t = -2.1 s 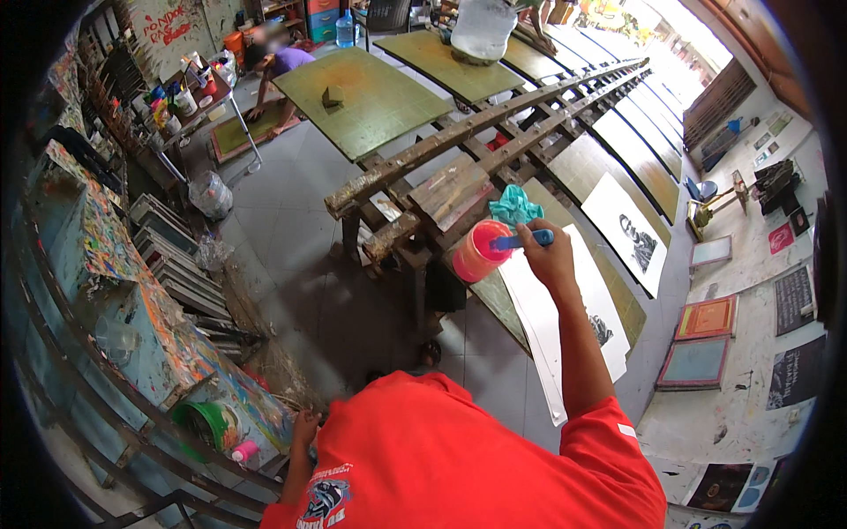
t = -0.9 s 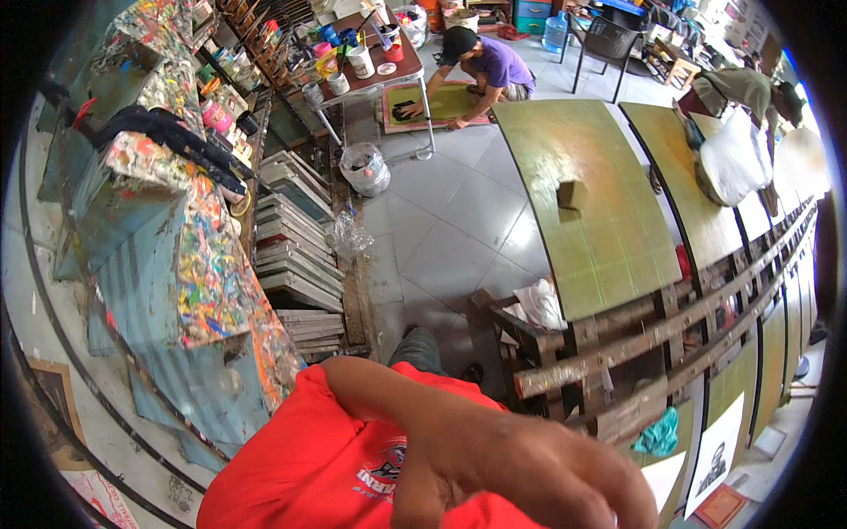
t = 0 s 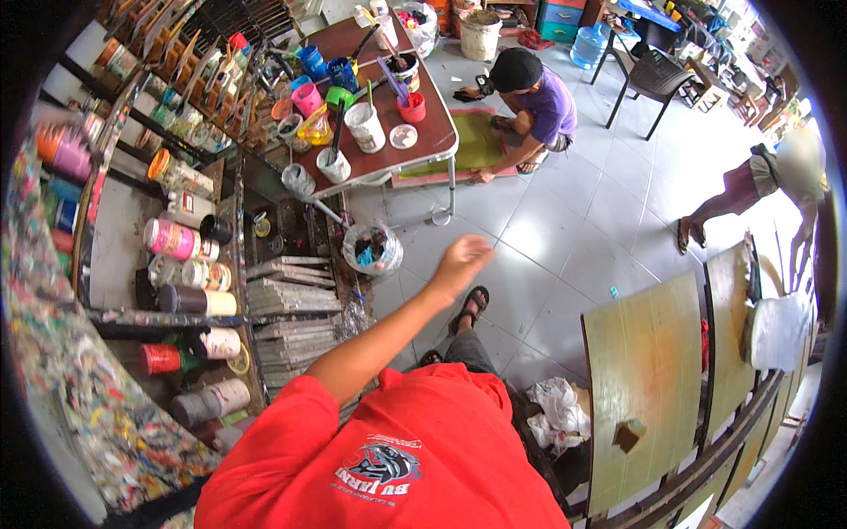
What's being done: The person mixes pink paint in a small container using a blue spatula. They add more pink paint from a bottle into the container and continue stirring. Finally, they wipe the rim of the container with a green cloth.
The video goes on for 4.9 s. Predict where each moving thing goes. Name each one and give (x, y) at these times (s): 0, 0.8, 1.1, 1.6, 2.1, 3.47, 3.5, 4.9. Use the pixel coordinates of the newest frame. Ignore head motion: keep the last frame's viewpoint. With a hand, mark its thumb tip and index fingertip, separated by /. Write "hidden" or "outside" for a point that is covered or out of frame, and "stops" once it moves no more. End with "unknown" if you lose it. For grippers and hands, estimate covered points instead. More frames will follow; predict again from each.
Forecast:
small clear plastic container: (404, 136) (405, 143) (398, 145) (493, 190) (610, 394) outside outside outside
left hand: (496, 255)/(488, 242) (421, 158)/(392, 152) (410, 152)/(377, 151) (484, 204)/(486, 166) (576, 381)/(617, 335) (571, 528)/(622, 496) outside/(623, 498) outside
right hand: (483, 411)/(487, 410) (480, 395)/(482, 402) (430, 391)/(433, 397) (543, 453)/(545, 459) (591, 458)/(592, 455) outside outside outside

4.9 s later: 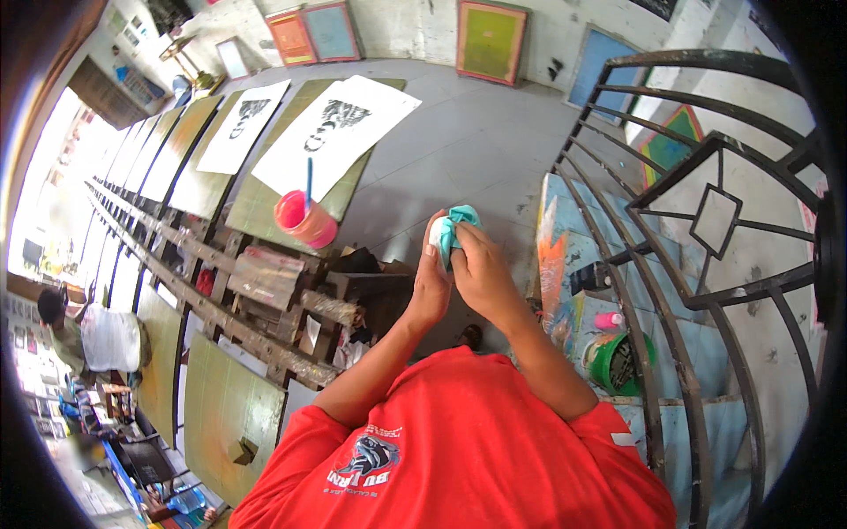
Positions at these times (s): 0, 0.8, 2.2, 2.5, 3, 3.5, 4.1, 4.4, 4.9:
small clear plastic container: (441, 234) (523, 162) (476, 44) (463, 28) (435, 14) outside outside (412, 3) (402, 18)
teal green cloth: (459, 226) (535, 167) (484, 34) (467, 25) (439, 8) outside outside (402, 4) (378, 22)
left hand: (428, 241)/(447, 214) (515, 146)/(543, 160) (462, 35)/(484, 36) (449, 21)/(466, 22) (429, 7)/(444, 8) outside outside outside (381, 18)/(396, 12)
right hand: (457, 250)/(451, 231) (526, 184)/(526, 177) (496, 32)/(484, 26) (473, 24)/(461, 13) (448, 9)/(436, 6) outside outside (430, 0)/outside (402, 12)/(397, 8)

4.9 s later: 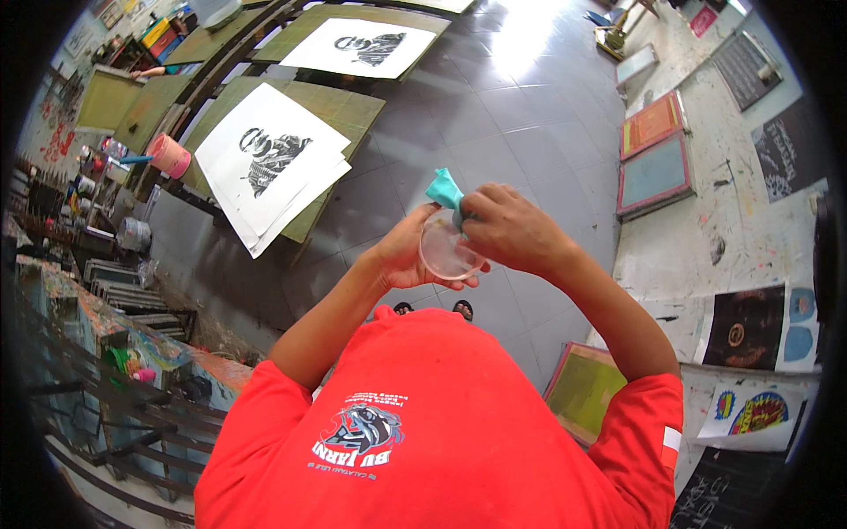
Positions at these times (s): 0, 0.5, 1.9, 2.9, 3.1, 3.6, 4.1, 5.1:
small clear plastic container: (450, 246) (432, 241) (369, 307) (295, 371) (285, 367) (279, 372) (272, 391) (242, 412)
teal green cloth: (446, 193) (445, 203) (383, 257) (277, 367) (273, 359) (274, 354) (262, 380) (232, 389)
left hand: (438, 198)/(483, 233) (419, 202)/(461, 212) (325, 311)/(353, 273) (267, 373)/(280, 342) (267, 376)/(276, 345) (273, 386)/(260, 354) (255, 407)/(248, 370) (230, 438)/(214, 388)
right hand: (468, 247)/(476, 233) (458, 259)/(436, 247) (399, 243)/(373, 215) (285, 379)/(276, 363) (277, 369)/(274, 353) (277, 360)/(279, 347) (287, 391)/(259, 380) (248, 403)/(246, 392)

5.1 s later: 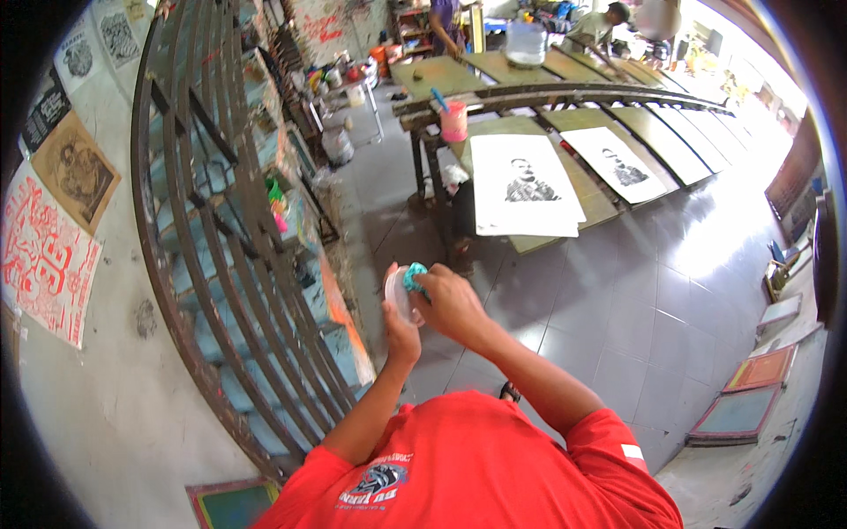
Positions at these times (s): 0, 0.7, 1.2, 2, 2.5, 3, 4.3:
small clear plastic container: (401, 296) (397, 303) (416, 294) (430, 265) (424, 284) stops
teal green cloth: (416, 276) (400, 282) (426, 293) (502, 273) (424, 262) (431, 307) (472, 280)
left hand: (378, 299)/(393, 265) (377, 299)/(389, 274) (423, 313)/(409, 267) (399, 248)/(434, 234) (399, 263)/(434, 256) (395, 264)/(431, 266) (389, 274)/(425, 263)
right hand: (416, 295)/(420, 289) (403, 304)/(401, 287) (418, 301)/(418, 296) (512, 255)/(494, 254) (429, 284)/(426, 261) (454, 319)/(436, 309) (491, 278)/(464, 263)

